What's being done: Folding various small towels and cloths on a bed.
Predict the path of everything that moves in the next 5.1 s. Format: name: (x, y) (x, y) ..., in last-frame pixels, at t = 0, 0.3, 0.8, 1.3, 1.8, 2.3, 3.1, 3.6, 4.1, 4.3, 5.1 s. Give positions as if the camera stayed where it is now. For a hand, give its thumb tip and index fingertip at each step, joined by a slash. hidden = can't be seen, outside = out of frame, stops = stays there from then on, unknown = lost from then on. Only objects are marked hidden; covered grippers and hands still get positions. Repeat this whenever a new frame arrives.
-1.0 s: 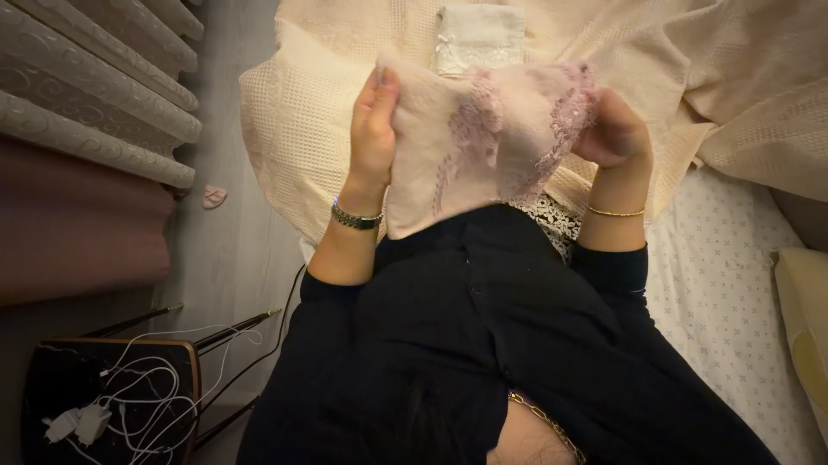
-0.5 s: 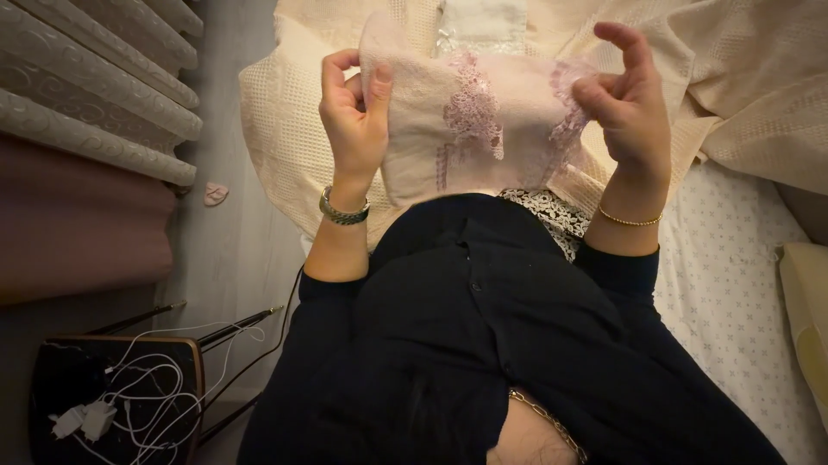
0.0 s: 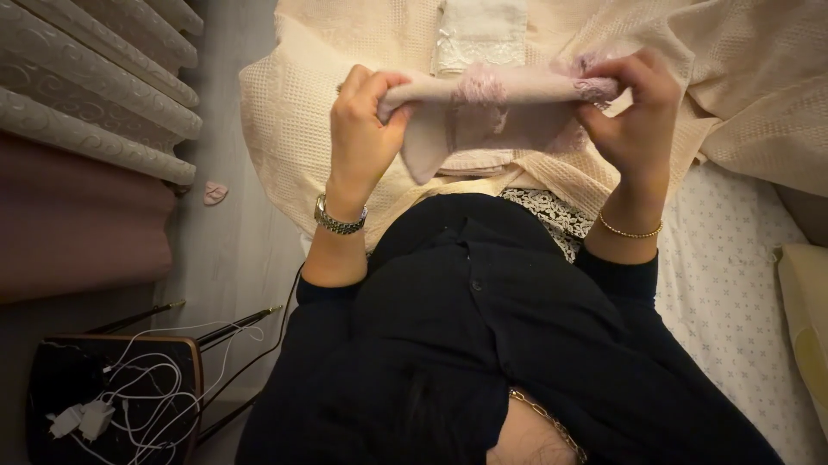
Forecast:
pink towel with lace trim: (492, 106) (502, 145) (489, 122) (483, 92) (479, 92) (580, 63) (471, 137) stops
cream towel with white lace: (481, 31) (481, 31) (481, 31) (481, 31) (481, 31) (481, 31) (481, 31) (481, 31) (492, 35) (496, 30) (602, 87)
left hand: (414, 114)/(404, 77) (420, 119)/(407, 114) (441, 102)/(443, 103) (476, 129)/(468, 107) (462, 134)/(466, 107) (396, 74)/(420, 65) (449, 132)/(435, 109) (447, 134)/(428, 94) (446, 124)/(427, 99) (444, 125)/(427, 100) (511, 179)/(480, 87)
right hand: (579, 101)/(593, 69) (595, 107)/(604, 93) (536, 98)/(550, 81) (490, 128)/(506, 101) (468, 155)/(501, 94) (583, 83)/(597, 54) (476, 171)/(475, 151) (510, 81)/(519, 49) (502, 84)/(510, 47) (512, 66)/(523, 31) (640, 196)/(711, 23)

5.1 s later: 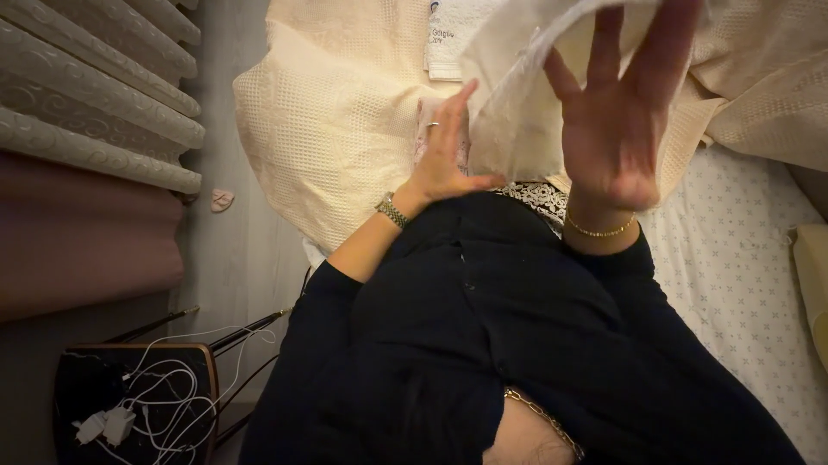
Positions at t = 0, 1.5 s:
cream towel with white lace: (524, 84) (438, 161)
left hand: (502, 175)/(466, 85) (339, 87)/(384, 62)
right hand: (623, 186)/(685, 6) (520, 182)/(496, 154)

